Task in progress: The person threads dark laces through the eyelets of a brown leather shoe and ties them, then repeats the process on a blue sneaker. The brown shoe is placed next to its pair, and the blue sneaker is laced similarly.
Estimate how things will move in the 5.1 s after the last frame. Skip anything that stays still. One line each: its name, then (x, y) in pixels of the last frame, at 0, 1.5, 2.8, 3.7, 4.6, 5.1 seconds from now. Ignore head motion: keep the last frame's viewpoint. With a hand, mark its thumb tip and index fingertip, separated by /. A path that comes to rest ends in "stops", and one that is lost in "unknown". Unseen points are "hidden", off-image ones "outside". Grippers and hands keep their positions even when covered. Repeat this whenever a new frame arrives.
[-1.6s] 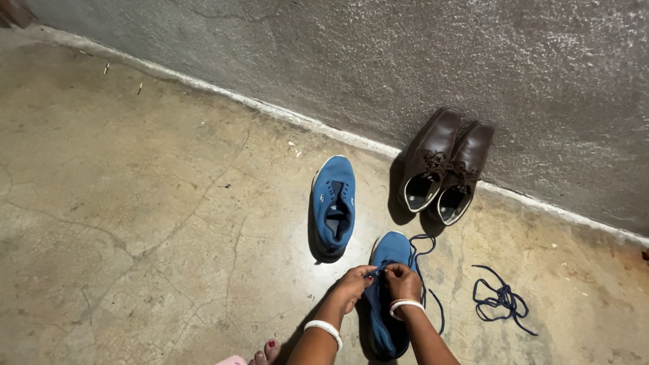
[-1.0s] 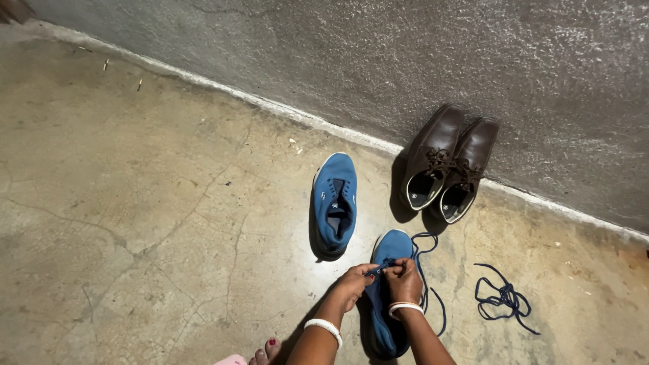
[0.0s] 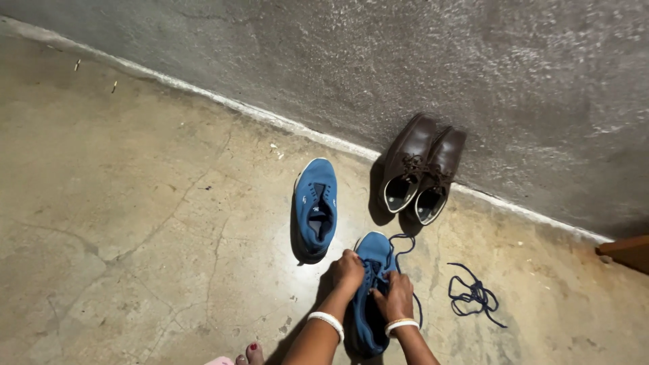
dark navy shoelace: (391, 259) (306, 244) (355, 260) (355, 262) (354, 263) (347, 261)
left hand: (356, 256)/(355, 257) (140, 204)/(140, 192) (392, 275)/(389, 272) (390, 271)/(387, 273) (385, 273)/(390, 271) (387, 274)/(391, 261)
right hand: (374, 292)/(387, 275) (400, 299)/(397, 292) (394, 295)/(391, 281) (398, 299)/(395, 278) (402, 279)/(392, 273) (396, 277)/(393, 278)

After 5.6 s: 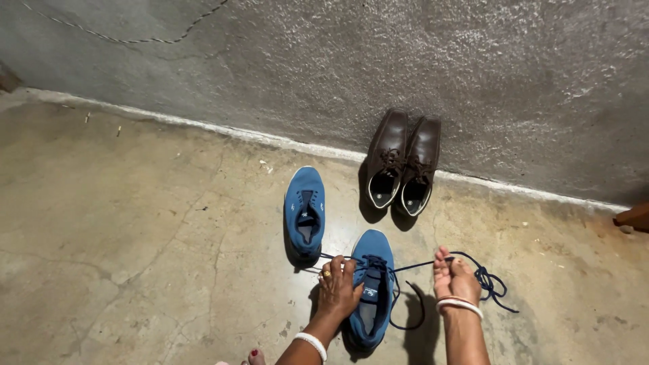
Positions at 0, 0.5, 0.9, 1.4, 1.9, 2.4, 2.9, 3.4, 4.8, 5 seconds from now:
dark navy shoelace: (398, 270) (417, 267) (429, 273) (422, 282) (368, 266) (383, 261) (381, 261) (378, 268) (390, 277) (388, 273)
left hand: (361, 286)/(352, 263) (350, 284)/(343, 277) (348, 285)/(343, 274) (352, 280)/(347, 269) (348, 275)/(348, 269) (346, 279)/(353, 273) (347, 280)/(352, 274) (348, 279)/(350, 269) (346, 275)/(345, 271) (350, 272)/(347, 261)
right hand: (456, 260)/(451, 256) (557, 273)/(549, 266) outside/(648, 289) (614, 273)/(616, 270) (385, 262)/(381, 259) (360, 272)/(361, 272) (357, 274)/(359, 273) (396, 244)/(396, 243) (392, 295)/(392, 302) (402, 283)/(402, 290)

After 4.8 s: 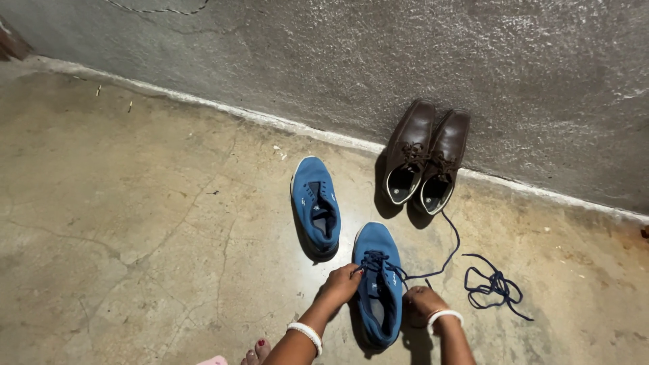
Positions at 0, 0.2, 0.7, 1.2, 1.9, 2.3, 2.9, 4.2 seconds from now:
dark navy shoelace: (404, 276) (403, 273) (410, 265) (407, 270) (396, 263) (387, 263) (385, 265) (391, 264)
left hand: (360, 272)/(358, 267) (364, 270)/(360, 258) (394, 278)/(391, 278) (377, 265)/(383, 262) (369, 284)/(365, 269) (369, 278)/(365, 271) (356, 280)/(365, 269) (365, 268)/(366, 266)
right hand: (405, 294)/(404, 302) (418, 284)/(417, 291) (432, 255)/(437, 243) (422, 269)/(420, 265) (389, 273)/(385, 260) (378, 274)/(381, 268) (380, 269)/(380, 266) (370, 277)/(371, 267)

